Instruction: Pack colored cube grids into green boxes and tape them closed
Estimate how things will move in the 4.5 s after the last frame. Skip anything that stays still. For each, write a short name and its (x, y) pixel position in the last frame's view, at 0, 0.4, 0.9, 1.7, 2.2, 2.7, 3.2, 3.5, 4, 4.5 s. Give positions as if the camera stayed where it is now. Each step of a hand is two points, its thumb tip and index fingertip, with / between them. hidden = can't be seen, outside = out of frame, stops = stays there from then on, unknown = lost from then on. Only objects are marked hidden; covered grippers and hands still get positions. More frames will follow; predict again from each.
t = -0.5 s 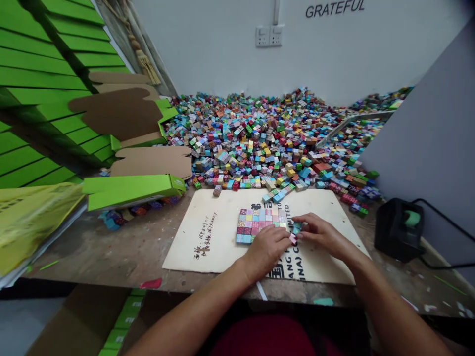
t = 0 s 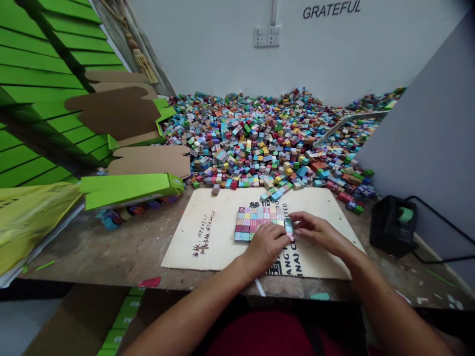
blue multicolored cube strip: (282, 191) (282, 191) (281, 194) (283, 202) (285, 204) (296, 220) (291, 235) (289, 234) hidden hidden
pastel multicolored cube strip: (269, 194) (269, 194) (269, 194) (269, 194) (269, 194) (269, 194) (269, 194) (269, 194) (267, 197) (288, 219)
left hand: (288, 242)/(291, 241) (290, 243)/(287, 241) (295, 249)/(292, 227) (286, 253)/(286, 229) (290, 255)/(290, 223) (289, 257)/(289, 225) (290, 257)/(291, 217) (289, 256)/(291, 216) (290, 263)/(293, 240) (289, 249)/(293, 239)
right hand: (295, 232)/(288, 218) (295, 236)/(289, 217) (277, 200)/(280, 191) (290, 216)/(277, 208) (292, 208)/(281, 198) (296, 226)/(291, 212) (292, 247)/(290, 228) (291, 247)/(288, 228) (263, 199)/(266, 192) (295, 223)/(290, 210)

